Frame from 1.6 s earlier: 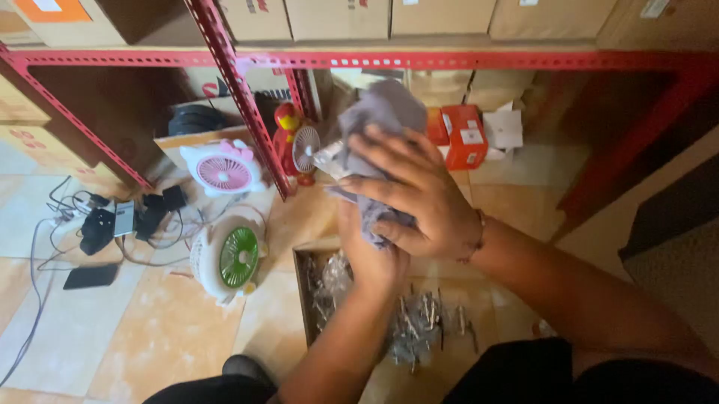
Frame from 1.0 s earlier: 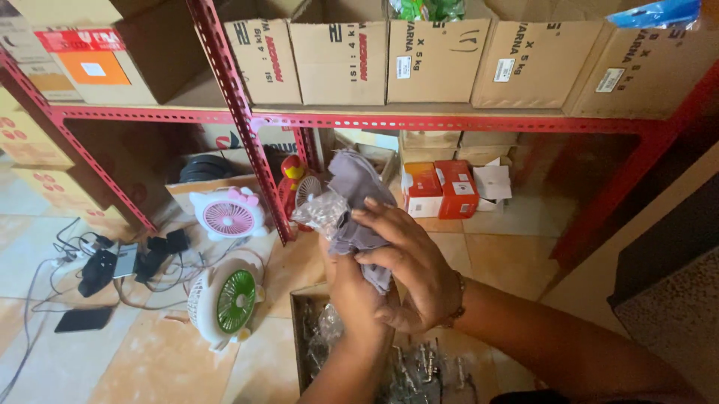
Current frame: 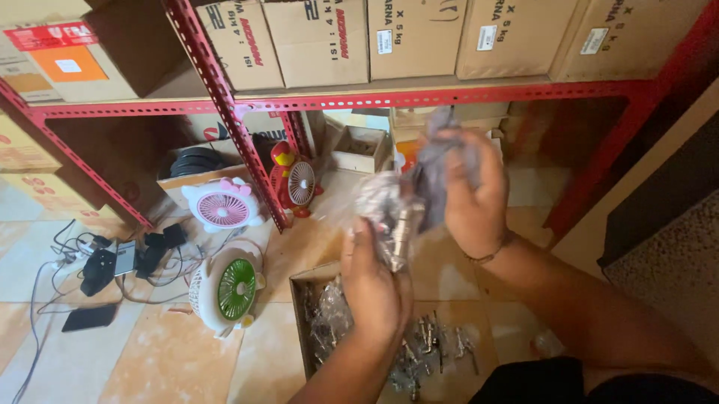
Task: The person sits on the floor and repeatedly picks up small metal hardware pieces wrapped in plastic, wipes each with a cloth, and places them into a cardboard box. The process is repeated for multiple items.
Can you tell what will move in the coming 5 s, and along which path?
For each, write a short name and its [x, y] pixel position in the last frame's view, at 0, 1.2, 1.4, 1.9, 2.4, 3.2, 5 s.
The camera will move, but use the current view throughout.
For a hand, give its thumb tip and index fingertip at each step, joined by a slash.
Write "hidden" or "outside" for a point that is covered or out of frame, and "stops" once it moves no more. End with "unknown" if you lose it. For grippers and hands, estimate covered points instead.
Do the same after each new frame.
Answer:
gray-purple cloth: [440, 163] [451, 184] [407, 206] [379, 320] [386, 290] [390, 261] [453, 331]
open rectangular cardboard box: [319, 320] [319, 320] [319, 320] [319, 320] [319, 320] [319, 320] [322, 339]
plastic-wrapped metal faucet: [388, 215] [352, 191] [380, 261] [353, 295] [370, 295] [367, 275] hidden
left hand: [357, 224]/[378, 208] [338, 187]/[379, 192] [358, 221]/[393, 228] [355, 239]/[394, 291] [380, 267]/[406, 286] [388, 306]/[387, 315] [313, 401]/[320, 387]
right hand: [450, 160]/[455, 133] [456, 188]/[473, 143] [407, 240]/[402, 198] [385, 325]/[382, 316] [398, 287]/[371, 264] [378, 292]/[381, 266] [471, 329]/[458, 325]

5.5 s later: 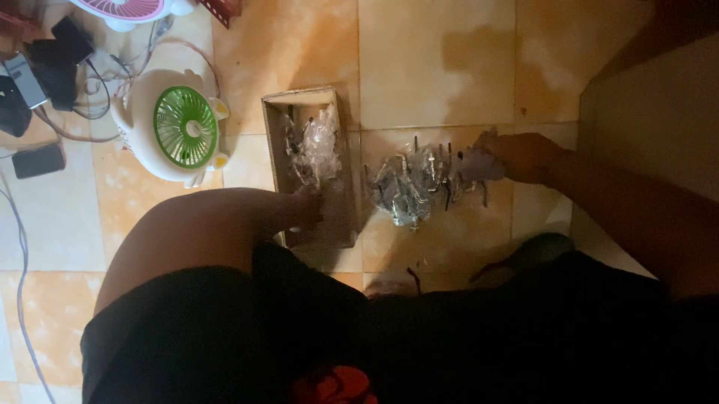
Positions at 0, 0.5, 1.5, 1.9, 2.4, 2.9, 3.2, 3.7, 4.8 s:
gray-purple cloth: [479, 163] [492, 150] [492, 145] [459, 140] [448, 172] [434, 171] [412, 155] [395, 71] [442, 59]
plastic-wrapped metal faucet: hidden hidden hidden hidden hidden hidden [311, 171] [358, 83] [392, 69]
small empty clear plastic wrapper: hidden [340, 164] [370, 106] [356, 107] stops
left hand: [347, 242]/[363, 238] [352, 174]/[348, 172] [358, 122]/[357, 96] [303, 172]/[288, 163] [324, 197]/[298, 191] [326, 207]/[311, 205] [298, 183]/[294, 168] [334, 168]/[339, 120] [360, 149]/[354, 101]
right hand: [502, 164]/[480, 150] [513, 154]/[489, 130] [514, 149]/[491, 131] [484, 139]/[452, 117] [466, 170]/[427, 153] [451, 177]/[430, 163] [431, 165]/[405, 137] [400, 137]/outside [380, 120]/[391, 84]

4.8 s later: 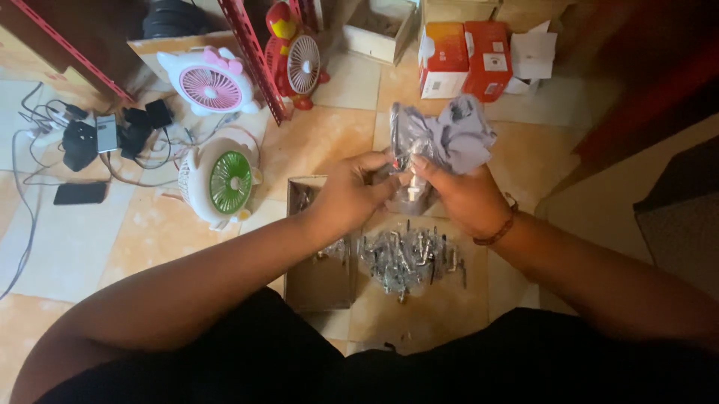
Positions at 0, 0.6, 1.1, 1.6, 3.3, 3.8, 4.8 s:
gray-purple cloth: [455, 137] [477, 134] [392, 233] [373, 247] [466, 303] [475, 300] [477, 290]
plastic-wrapped metal faucet: [409, 163] [357, 175] [373, 168] [369, 170] [451, 304] stops
crumpled empty clear plastic bag: hidden hidden hidden hidden [340, 234] [344, 238] [373, 185]
left hand: [401, 180]/[401, 154] [339, 139]/[379, 143] [360, 157]/[386, 183] [349, 151]/[388, 156] [309, 284]/[314, 278] [327, 271]/[320, 262] [362, 189]/[365, 196]
right hand: [419, 161]/[423, 149] [473, 149]/[456, 129] [390, 227]/[360, 217] [376, 252]/[343, 227] [455, 297]/[456, 296] [460, 301]/[464, 298] [473, 301]/[478, 293]

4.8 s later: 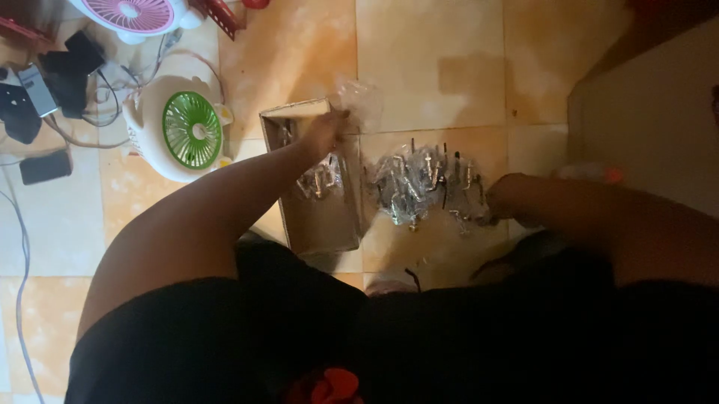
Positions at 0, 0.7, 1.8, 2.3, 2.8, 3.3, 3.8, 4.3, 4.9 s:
gray-purple cloth: [490, 206] [478, 204] [507, 206] [450, 100] [329, 206] [343, 198] [380, 195] [383, 164] [395, 125]
plastic-wrapped metal faucet: hidden [309, 181] [304, 191] [327, 127] hidden hidden hidden hidden [346, 158]
crumpled empty clear plastic bag: [357, 103] [347, 90] [347, 90] hidden hidden hidden hidden hidden hidden
left hand: [341, 115]/[347, 122] [303, 185]/[301, 178] [312, 185]/[314, 171] [299, 112]/[313, 99] [290, 124]/[327, 126] [325, 129]/[363, 134] [351, 145]/[369, 134] [361, 171]/[359, 131] [331, 142]/[343, 124]
right hand: [485, 219]/[491, 209] [479, 211]/[488, 205] [494, 210]/[490, 200] [464, 80]/[461, 93] [384, 246]/[344, 216] [345, 226]/[339, 128] [384, 173]/[401, 176] [401, 151]/[382, 126] [411, 104]/[370, 109]

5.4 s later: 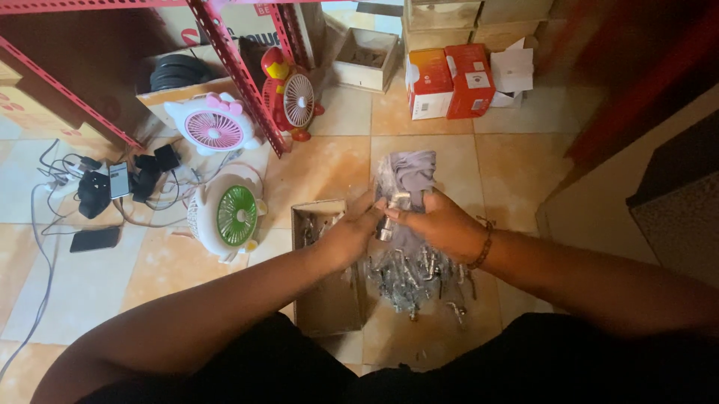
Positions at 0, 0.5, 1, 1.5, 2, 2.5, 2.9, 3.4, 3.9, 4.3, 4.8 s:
gray-purple cloth: [409, 189] [411, 195] [402, 194] [363, 255] [446, 158] [422, 175] [443, 180] [412, 194] [410, 197] [432, 176] [428, 197]
plastic-wrapped metal faucet: [391, 209] [390, 224] [358, 206] [386, 197] [368, 223] [396, 233] [382, 215] [377, 180] [374, 202] [378, 203] [385, 234]
left hand: [391, 205]/[400, 192] [391, 216]/[393, 194] [372, 183]/[384, 204] [339, 169]/[364, 199] [384, 212]/[379, 239] [410, 225]/[408, 246] [389, 201]/[392, 212] [389, 201]/[395, 202] [391, 204]/[389, 222] [378, 196]/[378, 191] [400, 224]/[387, 220]
right hand: [391, 215]/[391, 212] [389, 209]/[388, 206] [411, 205]/[400, 185] [379, 273]/[377, 256] [453, 159]/[454, 155] [411, 203]/[411, 197] [451, 157]/[433, 162] [387, 229]/[399, 223] [398, 209]/[399, 214] [418, 184]/[420, 195] [421, 197]/[447, 206]

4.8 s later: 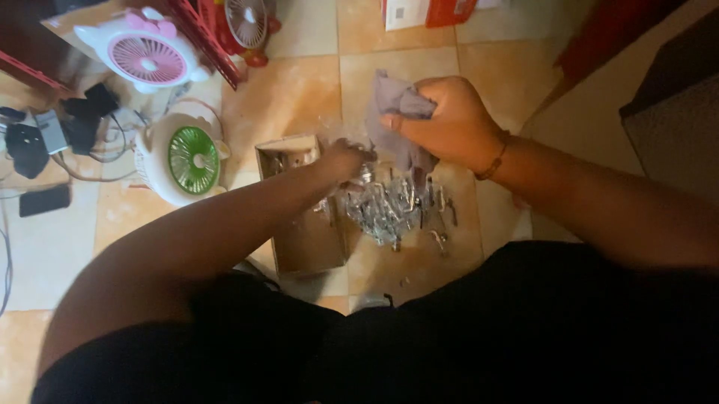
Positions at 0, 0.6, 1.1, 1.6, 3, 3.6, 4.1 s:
gray-purple cloth: [399, 121] [409, 108] [404, 121] [399, 124] [397, 133] [433, 69] [403, 60]
plastic-wrapped metal faucet: [359, 168] [375, 215] hidden hidden hidden hidden hidden
plastic-wrapped metal faucet: hidden hidden hidden hidden [276, 183] [292, 64] [344, 156]
left hand: [375, 156]/[361, 152] [381, 211]/[373, 212] [341, 174]/[339, 167] [315, 216]/[279, 223] [280, 187]/[279, 184] [285, 40]/[295, 49] [326, 119]/[345, 133]
right hand: [391, 122]/[421, 131] [406, 114]/[425, 118] [402, 117]/[431, 127] [396, 120]/[424, 129] [387, 120]/[406, 137] [433, 79]/[432, 88] [388, 153]/[385, 120]

